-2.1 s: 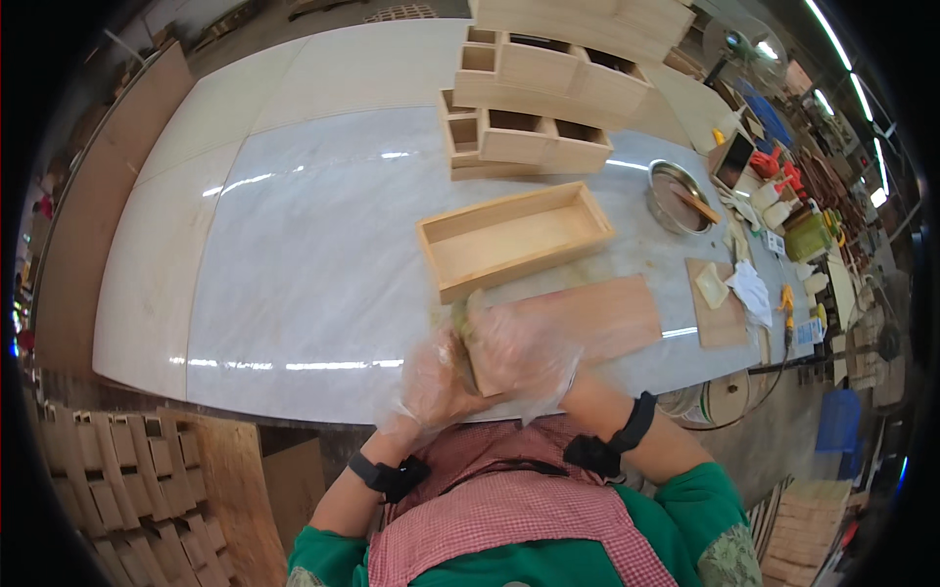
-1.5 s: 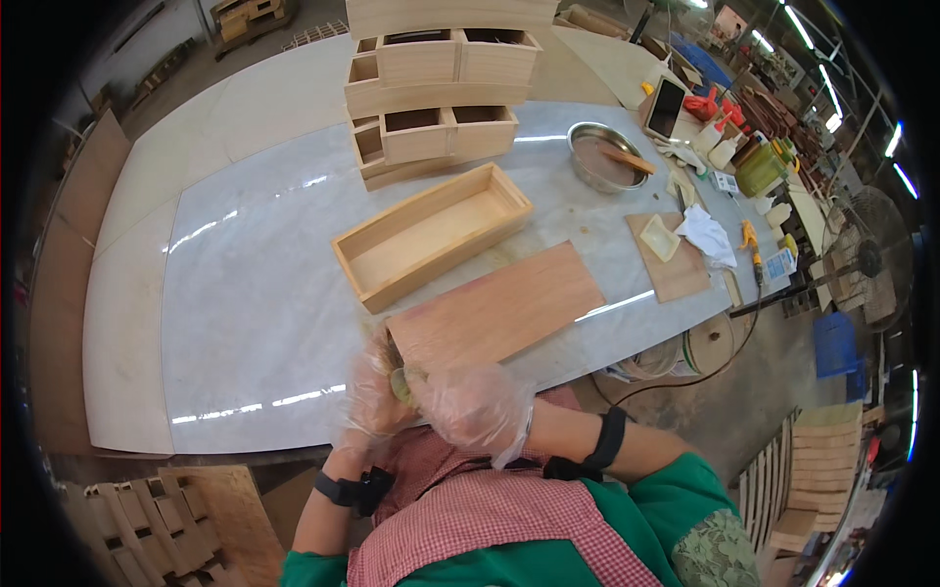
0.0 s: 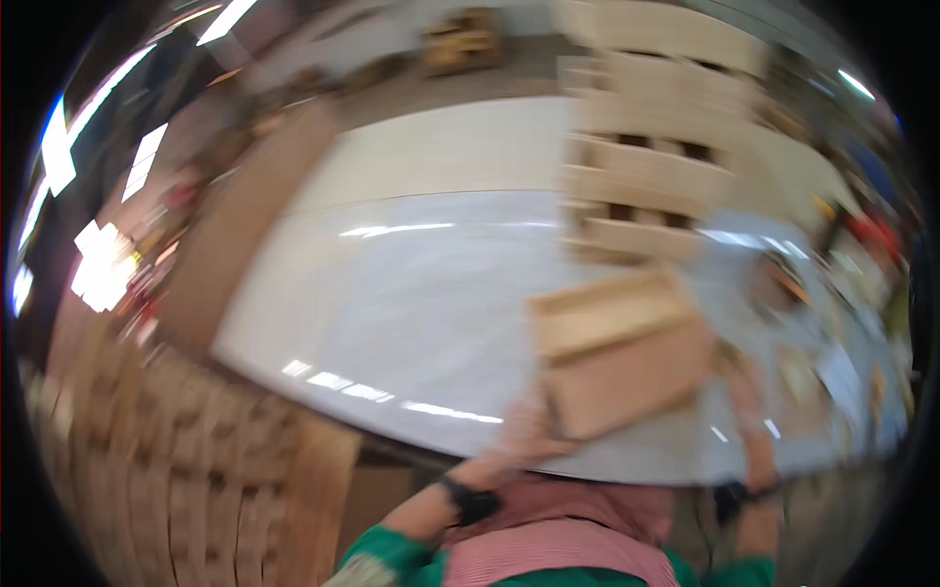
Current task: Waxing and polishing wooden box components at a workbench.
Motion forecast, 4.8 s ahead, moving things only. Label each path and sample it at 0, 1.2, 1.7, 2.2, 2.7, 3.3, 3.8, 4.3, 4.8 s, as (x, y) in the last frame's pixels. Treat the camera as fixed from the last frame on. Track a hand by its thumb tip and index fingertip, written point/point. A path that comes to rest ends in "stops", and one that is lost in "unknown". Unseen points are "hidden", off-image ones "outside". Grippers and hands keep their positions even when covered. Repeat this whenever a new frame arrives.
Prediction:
long wooden box: (629, 380) (576, 441) (56, 333) (56, 363) (66, 370) hidden hidden hidden hidden
long wooden box: (611, 310) (611, 310) (611, 310) (611, 310) (611, 310) (611, 310) (635, 317) (635, 307) (661, 316)
green waxing pad: (724, 354) hidden (552, 340) hidden hidden (825, 435) (830, 343) (770, 303) (794, 304)
left hand: (588, 446)/(563, 381) (490, 502)/(488, 468) (87, 377)/(70, 360) (70, 331)/(64, 327) (127, 326)/(115, 312) (490, 385)/(479, 338) (543, 367)/(553, 334) (531, 376)/(544, 355) (558, 392)/(557, 370)
right hand: (745, 382)/(741, 364) (659, 333)/(652, 307) (558, 356)/(548, 336) (502, 369)/(483, 358) (516, 375)/(500, 360) (816, 463)/(823, 441) (832, 358)/(837, 343) (778, 302)/(780, 306) (794, 318)/(793, 316)

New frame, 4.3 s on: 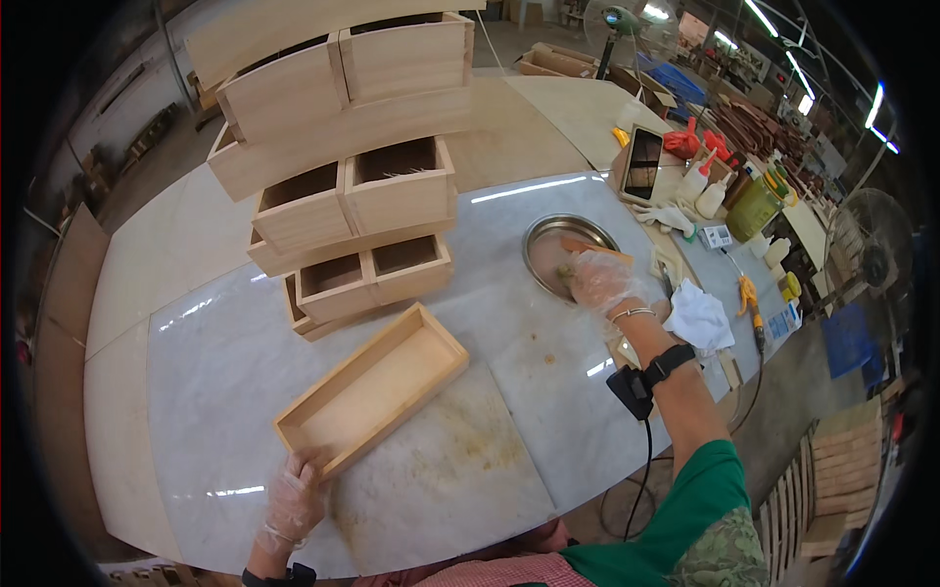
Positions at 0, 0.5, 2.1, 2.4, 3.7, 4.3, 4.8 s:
long wooden box: (373, 390) (390, 412) (413, 447) (408, 438) (413, 442) (417, 441) (373, 489)
green waxing pad: (566, 274) (597, 268) (453, 327) (388, 439) (380, 497) (439, 405) (366, 540)
left hand: (325, 484)/(320, 464) (346, 507)/(332, 486) (421, 520)/(382, 489) (416, 520)/(376, 492) (417, 519)/(373, 484) (413, 514)/(372, 487) (397, 545)/(327, 485)
right hand: (574, 271)/(580, 271) (601, 285)/(600, 279) (453, 353)/(450, 336) (437, 448)/(414, 431) (424, 493)/(423, 481) (458, 434)/(457, 420) (407, 580)/(385, 556)

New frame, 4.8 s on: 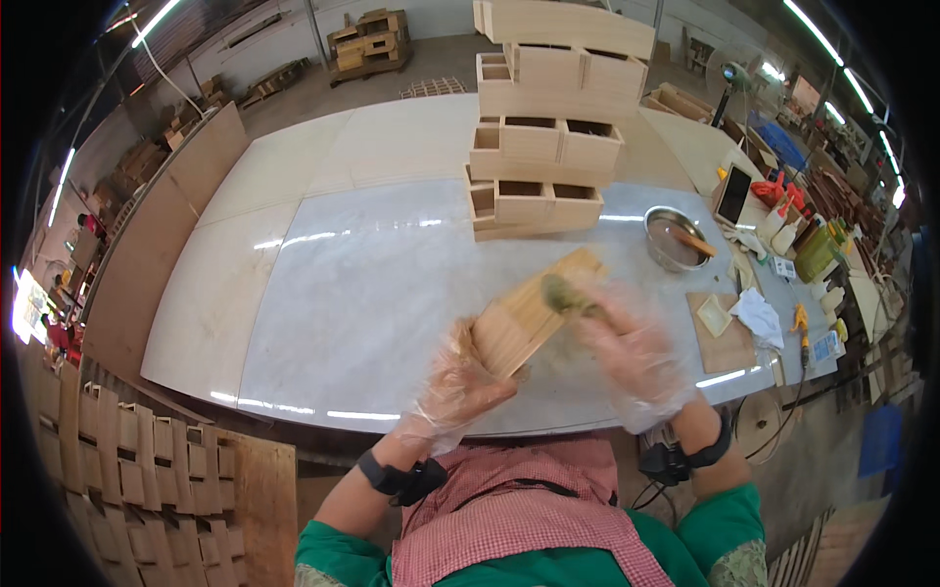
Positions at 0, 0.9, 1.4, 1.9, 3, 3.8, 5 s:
long wooden box: (532, 314) (522, 294) (520, 270) (512, 283) (509, 269) (516, 275) (527, 347)
green waxing pad: (558, 292) (538, 234) (486, 290) (529, 211) (479, 289) (526, 300) (600, 278)
left hand: (524, 377)/(488, 312) (538, 358)/(503, 300) (533, 352)/(492, 277) (532, 353)/(490, 286) (523, 343)/(489, 284) (528, 348)/(492, 279) (488, 402)/(463, 374)
right hand: (569, 339)/(561, 314) (547, 281)/(538, 253) (530, 314)/(535, 296) (544, 221)/(542, 219) (515, 327)/(511, 304) (555, 326)/(543, 285) (573, 332)/(571, 320)

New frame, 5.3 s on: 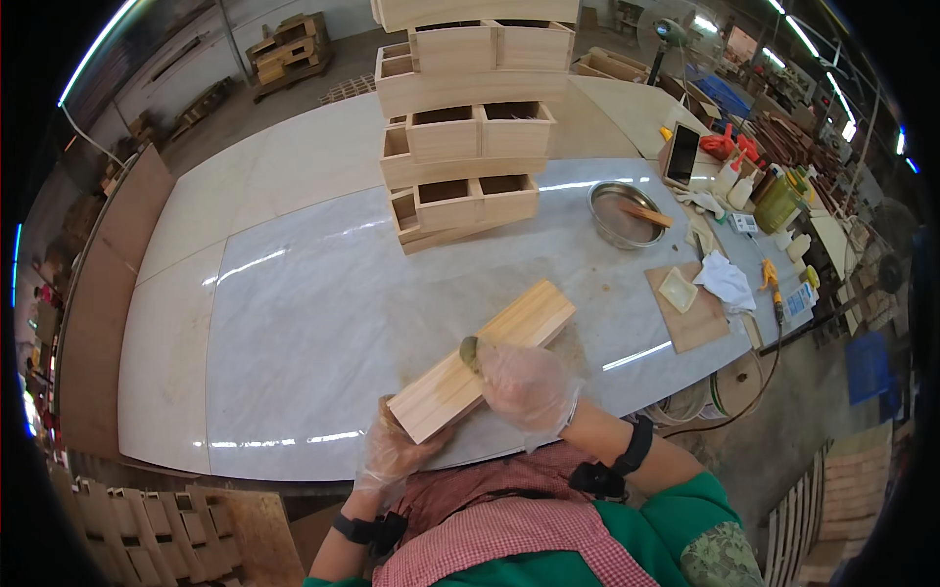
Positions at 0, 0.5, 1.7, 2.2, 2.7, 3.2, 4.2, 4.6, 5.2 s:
long wooden box: (480, 361) (482, 359) (503, 335) (506, 338) (510, 334) (500, 341) (482, 341) (496, 342) (495, 352)
green waxing pad: (472, 352) (510, 346) (417, 423) (447, 366) (429, 406) (569, 271) (493, 298) (626, 210) (624, 224)
left hand: (452, 429)/(414, 400) (452, 431)/(418, 400) (475, 415)/(434, 380) (483, 413)/(447, 384) (467, 417)/(451, 387) (481, 417)/(444, 378) (464, 408)/(431, 368) (465, 413)/(429, 381) (464, 414)/(436, 381)
right hand: (502, 354)/(496, 335) (533, 361)/(535, 351) (452, 422)/(447, 409) (465, 386)/(461, 375) (460, 430)/(440, 407) (577, 290)/(579, 274) (502, 317)/(496, 309) (629, 225)/(633, 227) (630, 229)/(630, 235)

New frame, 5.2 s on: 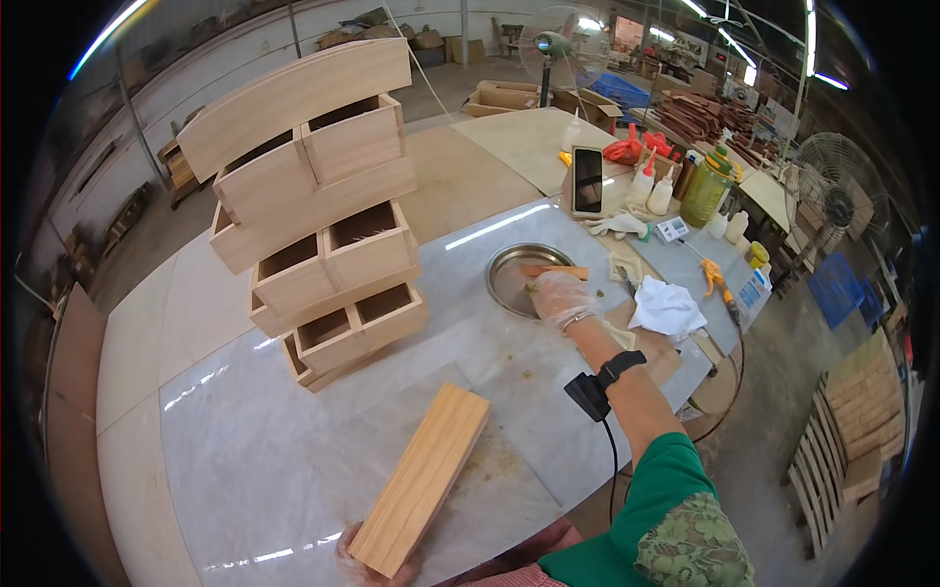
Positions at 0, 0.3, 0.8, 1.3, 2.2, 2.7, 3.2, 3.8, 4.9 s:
long wooden box: (421, 480) (385, 475) (344, 455) (339, 432) (342, 443) (319, 448) (328, 446) stops
green waxing pad: (532, 286) (532, 276) (375, 444) (307, 504) (324, 380) (310, 450) (314, 461) (298, 381) (334, 410)
left hand: (409, 548)/(373, 522) (383, 561)/(330, 532) (374, 499)/(305, 446) (390, 507)/(329, 478) (385, 498)/(321, 464) (363, 495)/(307, 461) (372, 492)/(312, 460) (367, 497)/(310, 466) (367, 502)/(305, 464)
right hand: (538, 291)/(542, 295) (538, 286)/(536, 277) (423, 466)/(398, 418) (340, 504)/(324, 480) (343, 408)/(346, 390) (338, 460)/(305, 432) (354, 480)/(352, 472) (312, 381)/(318, 367) (351, 445)/(345, 415)

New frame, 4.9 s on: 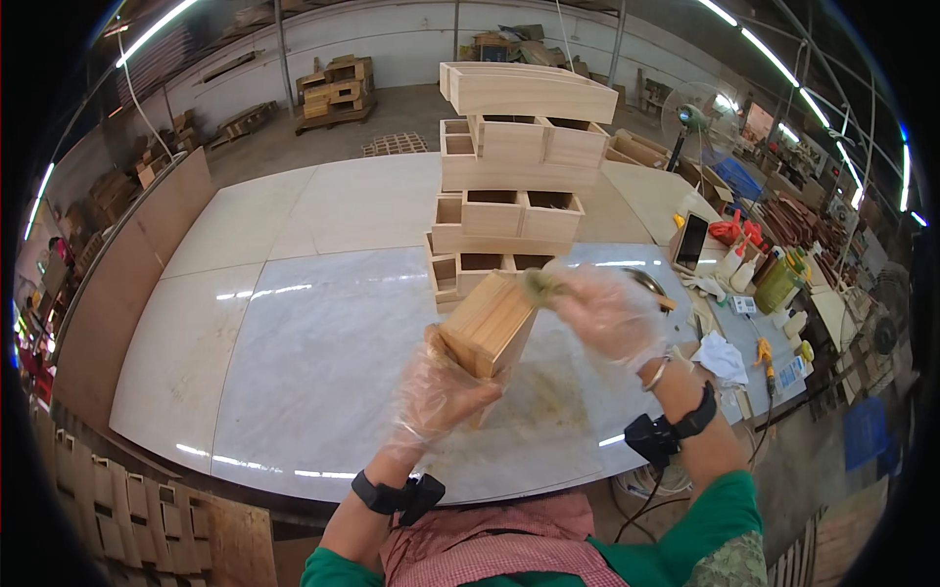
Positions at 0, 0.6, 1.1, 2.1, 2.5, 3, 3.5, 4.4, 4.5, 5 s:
long wooden box: (491, 330) (472, 338) (470, 340) (511, 411) (514, 410) (518, 408) (510, 411) stops
green waxing pad: (538, 286) (471, 300) (461, 310) (573, 382) (462, 432) (428, 434) (434, 457) (467, 442) (442, 457) (538, 424)
left hand: (496, 380)/(455, 338) (499, 382)/(459, 335) (499, 382)/(466, 340) (479, 489)/(460, 481) (462, 473)/(434, 407) (473, 464)/(458, 419) (469, 461)/(452, 416) (469, 463)/(457, 416) stops
right hand: (541, 311)/(538, 295) (504, 312)/(489, 289) (487, 327)/(474, 303) (575, 395)/(572, 383) (493, 442)/(488, 421) (456, 454)/(449, 428) (459, 467)/(441, 449) (495, 461)/(485, 435) (479, 470)/(469, 445) (564, 428)/(565, 405)

